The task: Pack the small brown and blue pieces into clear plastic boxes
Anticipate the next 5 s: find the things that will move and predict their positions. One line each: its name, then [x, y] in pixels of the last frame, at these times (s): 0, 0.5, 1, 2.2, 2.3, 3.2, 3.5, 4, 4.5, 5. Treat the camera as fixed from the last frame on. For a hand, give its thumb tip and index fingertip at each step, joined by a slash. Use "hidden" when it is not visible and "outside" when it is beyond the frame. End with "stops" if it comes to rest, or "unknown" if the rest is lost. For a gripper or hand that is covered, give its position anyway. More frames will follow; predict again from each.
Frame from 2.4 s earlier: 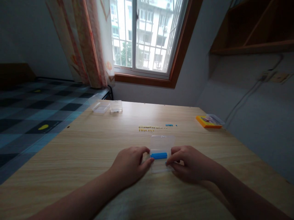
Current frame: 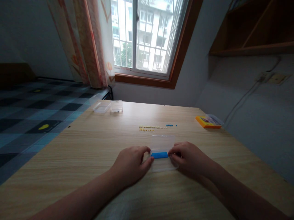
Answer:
small blue piece: hidden hidden hidden [171, 124] [171, 125] [171, 126] [178, 123] hidden hidden hidden
right hand: [173, 156]/[169, 160] [174, 159]/[171, 164] [174, 159]/[170, 163] [173, 125]/[171, 124] [173, 125]/[171, 124] [172, 126]/[171, 127] [179, 123]/[178, 125] [169, 165]/[167, 169] [177, 163]/[166, 169] [178, 158]/[170, 163]

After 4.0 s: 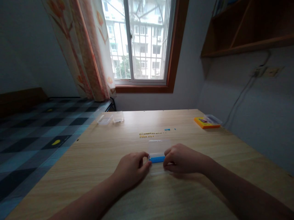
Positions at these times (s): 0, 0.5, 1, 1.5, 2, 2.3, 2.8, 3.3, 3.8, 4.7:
right hand: [168, 168]/[167, 172] [175, 166]/[165, 172] [176, 161]/[169, 166] [176, 158]/[173, 163] [174, 158]/[171, 162] [173, 158]/[172, 162] [174, 158]/[172, 163] [173, 159]/[172, 164] [181, 130]/[176, 131] [174, 134]/[173, 134]

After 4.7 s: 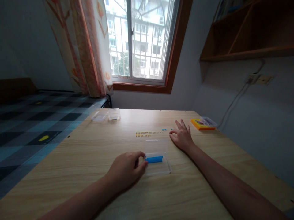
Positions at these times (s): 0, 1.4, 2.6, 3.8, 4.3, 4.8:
small blue piece: [170, 133] [175, 147] [163, 163] [163, 159] [163, 158] hidden
right hand: [171, 135]/[170, 134] [177, 149]/[176, 151] [172, 165]/[168, 171] [168, 159]/[164, 163] [171, 152]/[165, 153] [176, 159]/[168, 163]

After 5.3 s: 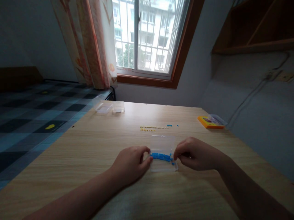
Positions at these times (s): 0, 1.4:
left hand: [151, 158]/[151, 155] [153, 176]/[147, 167]
right hand: [184, 160]/[175, 164] [178, 163]/[175, 163]

